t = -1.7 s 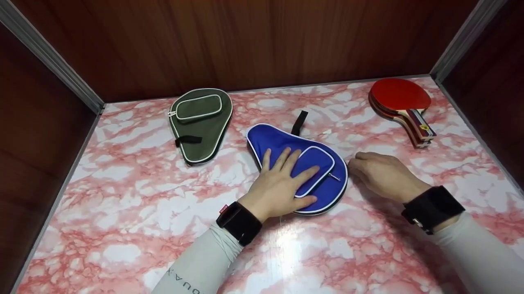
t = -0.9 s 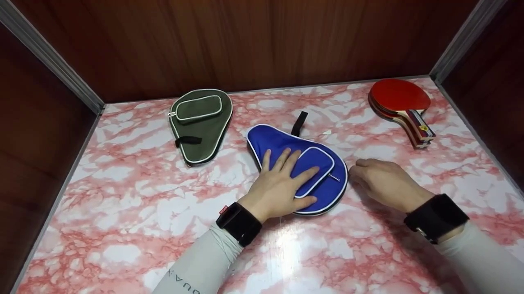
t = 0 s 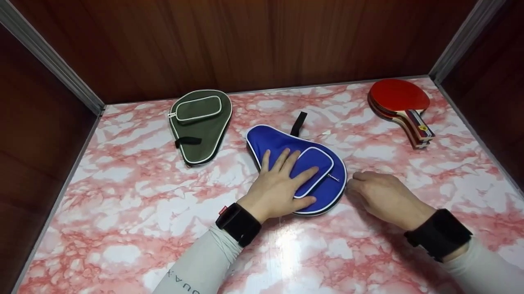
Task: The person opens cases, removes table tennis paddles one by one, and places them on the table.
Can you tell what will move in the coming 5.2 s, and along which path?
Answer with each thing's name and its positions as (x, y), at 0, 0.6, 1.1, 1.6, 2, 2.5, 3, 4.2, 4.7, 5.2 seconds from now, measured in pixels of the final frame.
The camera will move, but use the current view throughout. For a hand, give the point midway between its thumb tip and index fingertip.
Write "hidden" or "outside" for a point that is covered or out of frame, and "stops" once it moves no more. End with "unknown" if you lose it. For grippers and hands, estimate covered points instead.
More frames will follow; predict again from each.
right hand: (356, 192) (339, 199) (337, 197) (358, 175) (357, 169) (356, 173) (356, 182) (341, 199) (348, 176) (349, 166)

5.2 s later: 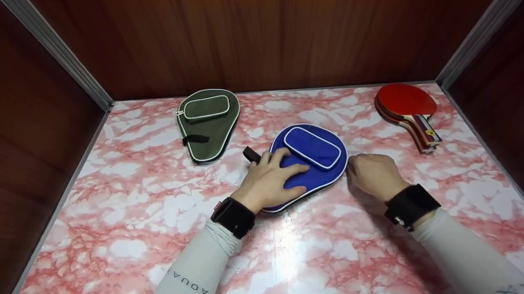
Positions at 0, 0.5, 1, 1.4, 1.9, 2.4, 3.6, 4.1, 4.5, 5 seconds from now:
left hand: (311, 175) (311, 175) (312, 174) (312, 174) (313, 173) (314, 178) (325, 178) stops
right hand: (356, 169) (352, 176) (344, 183) (334, 191) (322, 196) (329, 190) (343, 182) (343, 193) (344, 200) (341, 209)

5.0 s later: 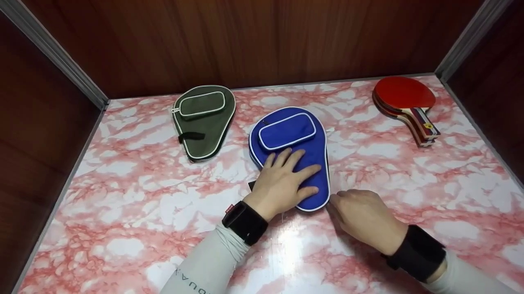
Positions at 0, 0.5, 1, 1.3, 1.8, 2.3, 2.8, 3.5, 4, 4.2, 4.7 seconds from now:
right hand: (338, 205) (345, 195) (348, 194) (345, 204) (330, 216) (314, 214) (309, 214) (342, 181) (334, 169) (332, 169) (327, 171)

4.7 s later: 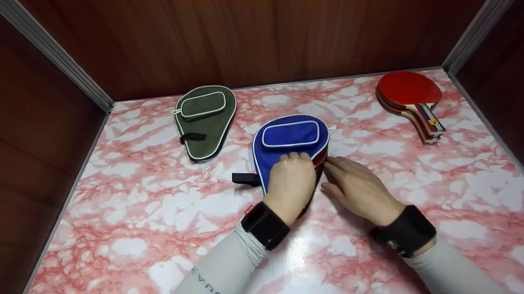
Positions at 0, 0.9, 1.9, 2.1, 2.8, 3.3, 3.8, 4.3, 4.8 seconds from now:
blue paddle case: (291, 161) (274, 163) (262, 167) stops
red paddle with orange handle: hidden (298, 152) (298, 152) (298, 152) (296, 152) (294, 152) (310, 138) (337, 117) (342, 109)
left hand: (309, 160) (260, 170) (229, 182) stops
right hand: (327, 170) (327, 170) (325, 167) (314, 170) (301, 185) (313, 180) (329, 167) (351, 145) (354, 135)

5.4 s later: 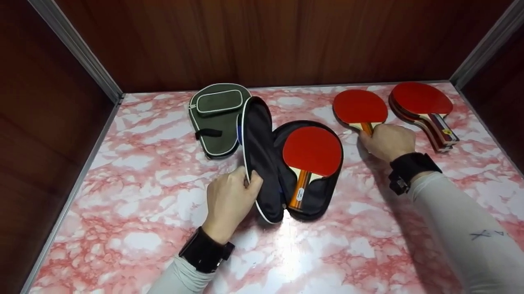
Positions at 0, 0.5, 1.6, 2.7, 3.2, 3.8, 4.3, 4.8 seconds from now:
right hand: (373, 139) (371, 141) (371, 141) (355, 155) (329, 181) (310, 195) (310, 193) (328, 188)

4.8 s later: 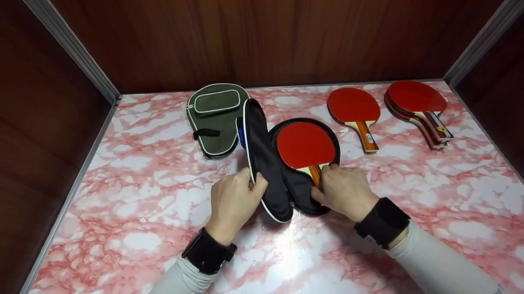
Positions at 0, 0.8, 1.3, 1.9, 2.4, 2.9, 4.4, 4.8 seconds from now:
red paddle with orange handle: (309, 153) (318, 147) (320, 145) (348, 114) (355, 105) (358, 106) stops
left hand: (258, 181) (258, 181) (257, 181) (257, 181) (257, 181) (258, 181) (260, 181) (275, 176)
right hand: (326, 185) (344, 168) (350, 165) (370, 135) (374, 125) (375, 125) (373, 132) (377, 137)

